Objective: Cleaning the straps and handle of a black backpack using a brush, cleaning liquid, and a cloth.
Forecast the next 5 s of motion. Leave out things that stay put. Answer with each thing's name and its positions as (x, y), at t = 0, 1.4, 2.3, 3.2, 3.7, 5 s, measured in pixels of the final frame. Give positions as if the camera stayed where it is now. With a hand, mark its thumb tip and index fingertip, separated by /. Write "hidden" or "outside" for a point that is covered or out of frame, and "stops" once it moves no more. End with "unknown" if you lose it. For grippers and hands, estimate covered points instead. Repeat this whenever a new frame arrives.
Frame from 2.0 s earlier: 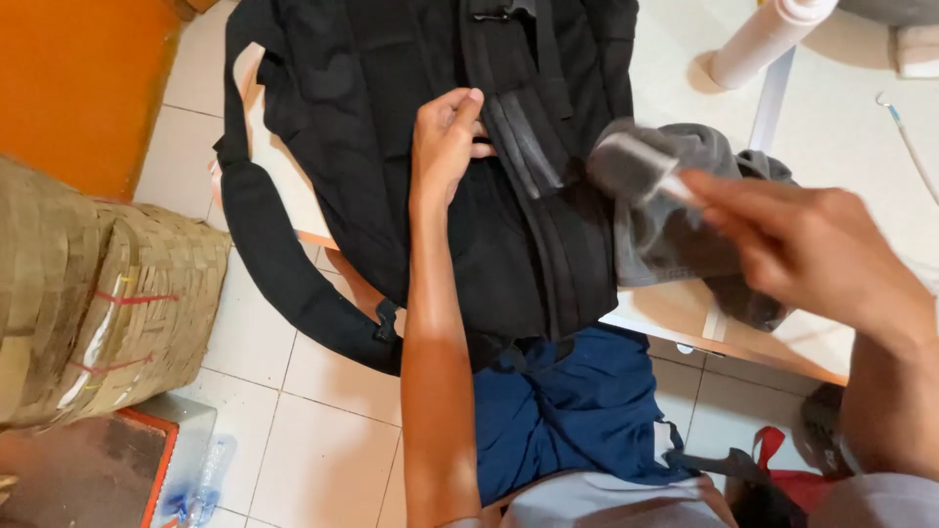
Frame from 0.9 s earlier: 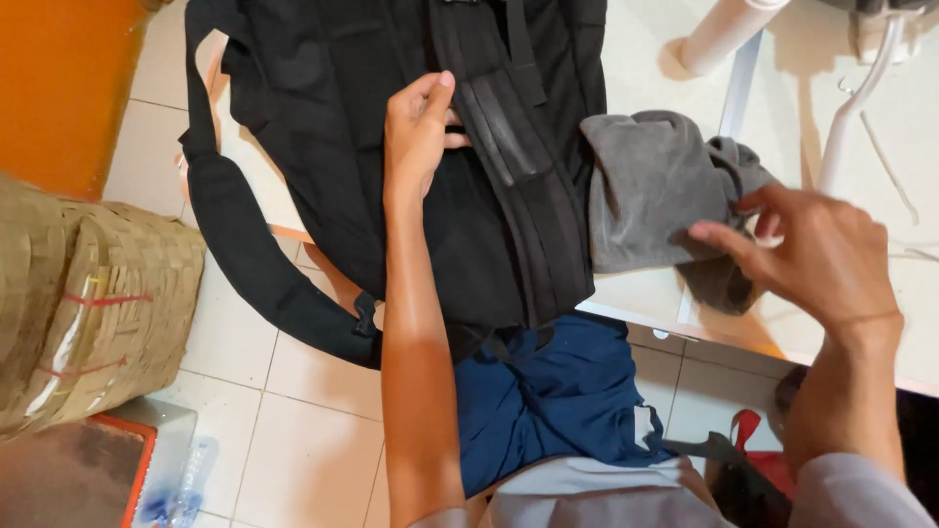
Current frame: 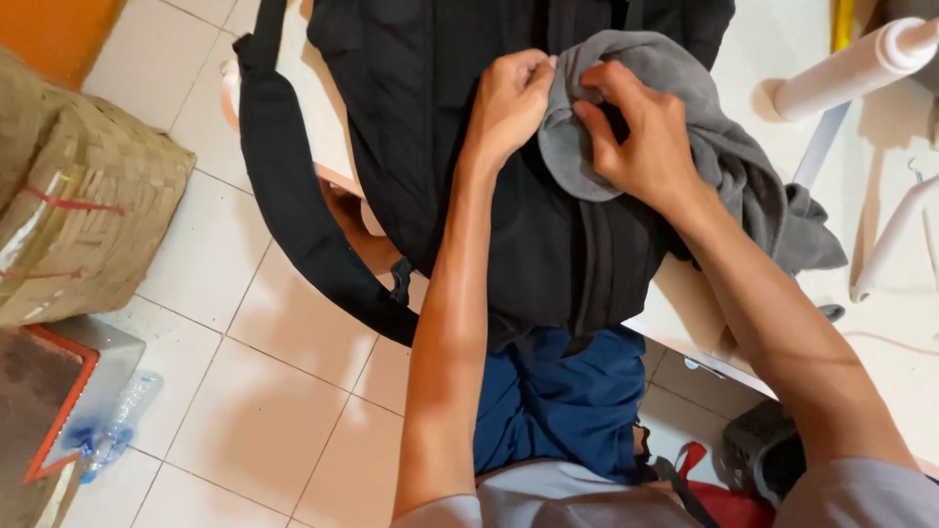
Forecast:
gray cleaning cloth: (690, 139) (699, 194) (711, 214) (728, 215) (741, 201) (739, 201)
left hand: (550, 59)/(532, 93) (565, 67)/(549, 98) (560, 59)/(561, 87) (555, 48)/(550, 77) stops
right hand: (583, 104)/(586, 87) (600, 216)/(610, 213) (712, 193)/(709, 204) (720, 209)/(726, 219) (604, 176)/(617, 169) (637, 163)/(634, 144)

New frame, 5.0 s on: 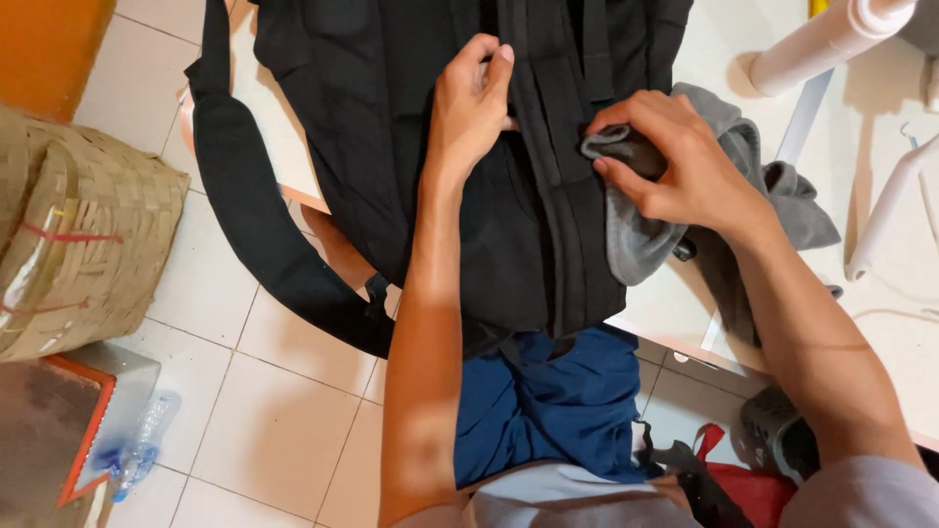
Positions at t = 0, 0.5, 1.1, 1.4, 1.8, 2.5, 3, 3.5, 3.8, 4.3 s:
black backpack: (455, 125) (464, 115) (481, 106) (477, 89) (486, 86) (508, 108) (538, 81) (513, 87) (503, 95) (496, 95)
gray cleaning cloth: (712, 191) (732, 189) (737, 219) (768, 188) (763, 186) stops
left hand: (507, 48)/(508, 76) (515, 42)/(517, 70) (546, 71)/(539, 54) (540, 102)/(540, 63) (530, 123)/(505, 52) (581, 332)/(542, 245) (549, 223)/(562, 111) (527, 146)/(534, 127) (550, 158)/(574, 100) (568, 143)/(568, 110)
right hand: (600, 161)/(595, 142) (595, 178)/(584, 170) (654, 140)/(651, 126) (617, 181)/(616, 176) (641, 161)/(650, 145) (620, 199)/(639, 169) (594, 255)/(613, 147) (604, 189)/(613, 126) (621, 156)/(590, 130) (595, 173)/(593, 138)

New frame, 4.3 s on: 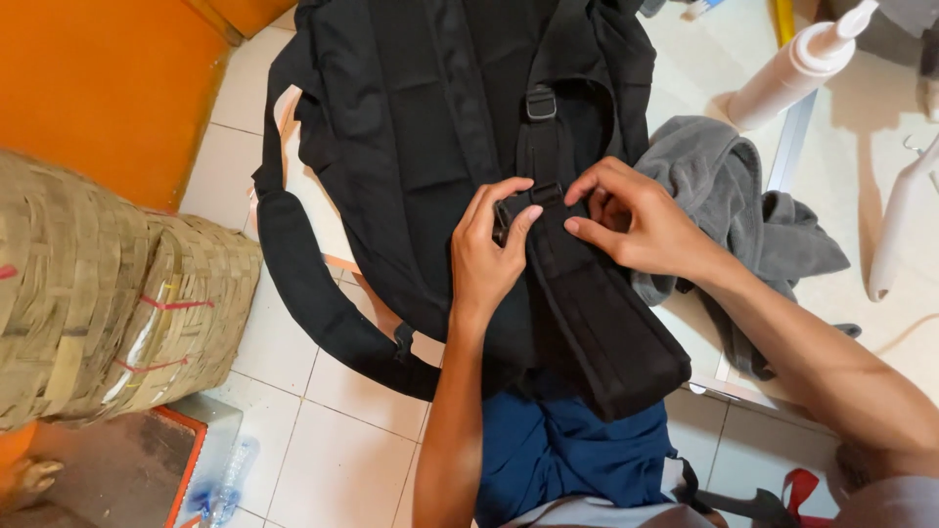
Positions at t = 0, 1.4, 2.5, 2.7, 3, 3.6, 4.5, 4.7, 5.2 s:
gray cleaning cloth: (731, 213) (731, 213) (715, 231) (716, 233) (730, 220) (708, 243) stops
white pump bottle: (789, 76) (789, 76) (789, 76) (789, 76) (789, 76) (789, 76) (786, 95) (605, 201) (589, 183)
left hand: (536, 205)/(531, 178) (534, 194)/(517, 175) (528, 187)/(513, 170) (544, 187)/(519, 145) (536, 191)/(537, 180) (537, 199)/(528, 187) (525, 203)/(521, 190) (528, 201)/(517, 186) (529, 195)/(519, 182)
right hand: (568, 225)/(562, 196) (572, 208)/(575, 170) (631, 250)/(619, 185) (636, 238)/(619, 196) (597, 222)/(586, 195) (523, 31)/outside (772, 127)/outside (573, 199)/(567, 130) (547, 225)/(537, 132)

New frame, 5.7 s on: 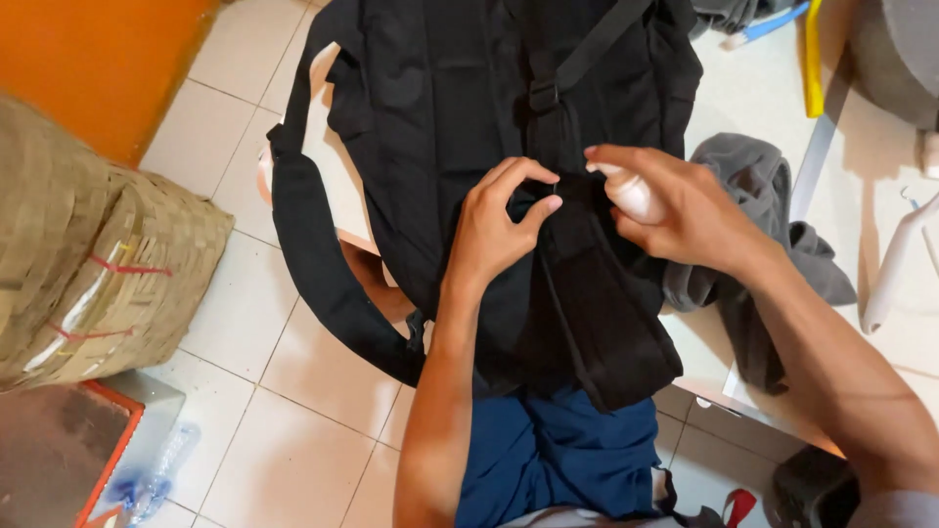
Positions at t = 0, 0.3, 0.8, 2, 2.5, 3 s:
black backpack: (506, 161) (505, 160) (508, 159) (528, 161) (528, 169) (509, 172)
white long-handled brush: (910, 224) (910, 224) (910, 224) (910, 224) (900, 219) (888, 214)
white pump bottle: (634, 197) (611, 201) (606, 193) outside (922, 204) (922, 204)
left hand: (557, 199)/(556, 180) (552, 197)/(552, 177) (553, 199)/(556, 175) (554, 206)/(567, 200) (565, 218)/(567, 213) (555, 213)/(548, 218)
right hand: (608, 215)/(591, 147) (620, 221)/(575, 178) (618, 221)/(577, 175) (861, 153)/outside (889, 242)/(911, 220) (799, 276)/(821, 185)

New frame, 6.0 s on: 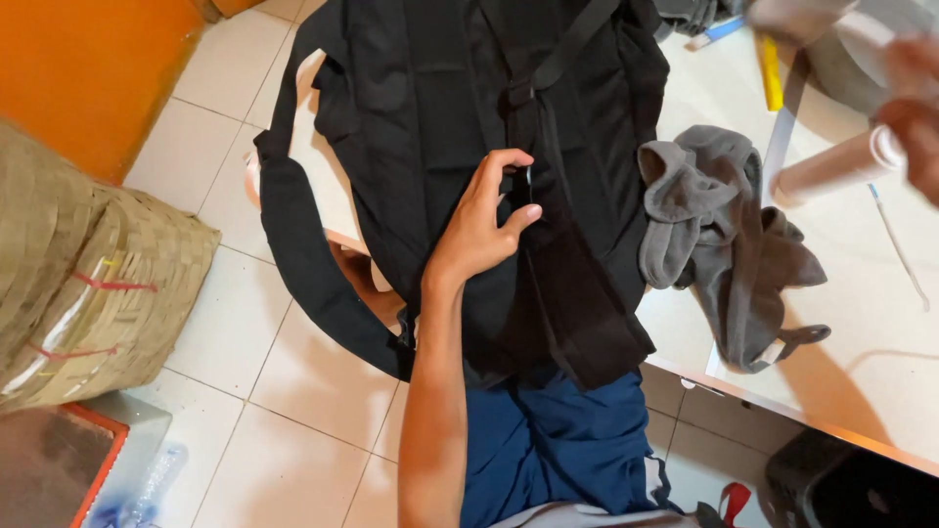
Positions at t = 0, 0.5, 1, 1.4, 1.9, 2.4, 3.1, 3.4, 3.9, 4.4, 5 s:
white long-handled brush: (888, 56) (664, 180) (646, 84) (612, 152) (644, 95) (622, 153) (652, 100) (645, 123) (665, 117) (648, 176) (675, 94)
left hand: (534, 210)/(531, 166) (522, 212)/(530, 169) (523, 214)/(534, 171) (527, 216)/(535, 167) (528, 216)/(536, 175) (528, 217)/(534, 172) (522, 215)/(535, 174) (520, 216)/(533, 175) (522, 214)/(534, 173) (517, 224)/(536, 179) (532, 219)/(530, 158)
right hand: (899, 108)/(883, 116) (706, 192)/(648, 173) (705, 56)/(633, 82) (643, 162)/(613, 145) (661, 108)/(639, 82) (653, 171)/(621, 148) (658, 126)/(636, 110) (656, 133)/(627, 112) (656, 129)/(639, 103) (658, 188)/(624, 165) (695, 92)/(688, 74)

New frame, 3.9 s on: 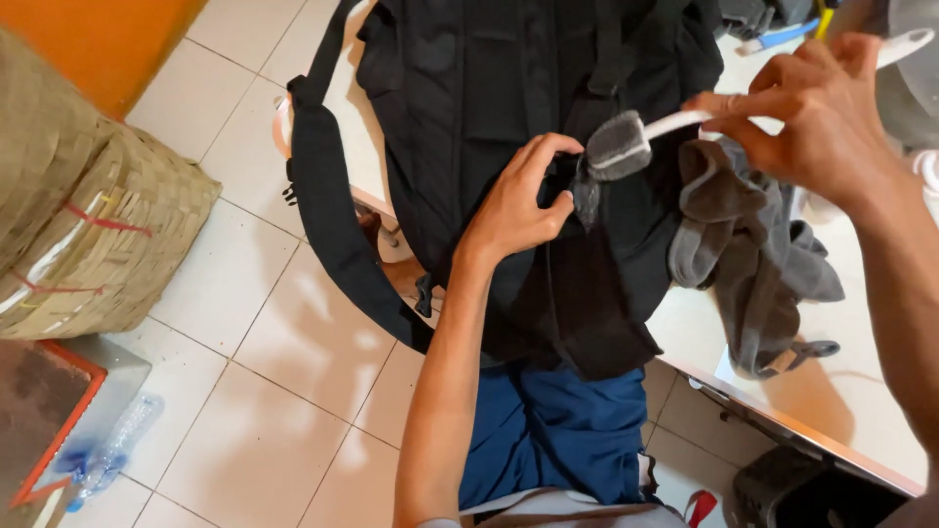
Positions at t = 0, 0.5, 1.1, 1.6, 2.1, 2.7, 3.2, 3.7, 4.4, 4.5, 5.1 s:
white long-handled brush: (748, 106) (720, 166) (766, 82) (744, 109) (852, 152) outside stops
gray cleaning cloth: (748, 249) (748, 249) (748, 249) (748, 249) (748, 249) (748, 249) (759, 221) (724, 155) (715, 163) (714, 160) (724, 160)
left hand: (563, 195)/(582, 153) (557, 204)/(583, 160) (572, 201)/(580, 137) (561, 196)/(573, 139) (575, 167)/(603, 151) (559, 191)/(596, 150) (555, 190)/(586, 150) (560, 192)/(586, 151) (555, 197)/(581, 159) (554, 197)/(582, 161) (559, 194)/(580, 151)
right hand: (708, 126)/(695, 96) (701, 186)/(671, 158) (759, 91)/(754, 71) (728, 113)/(722, 97) outside unknown

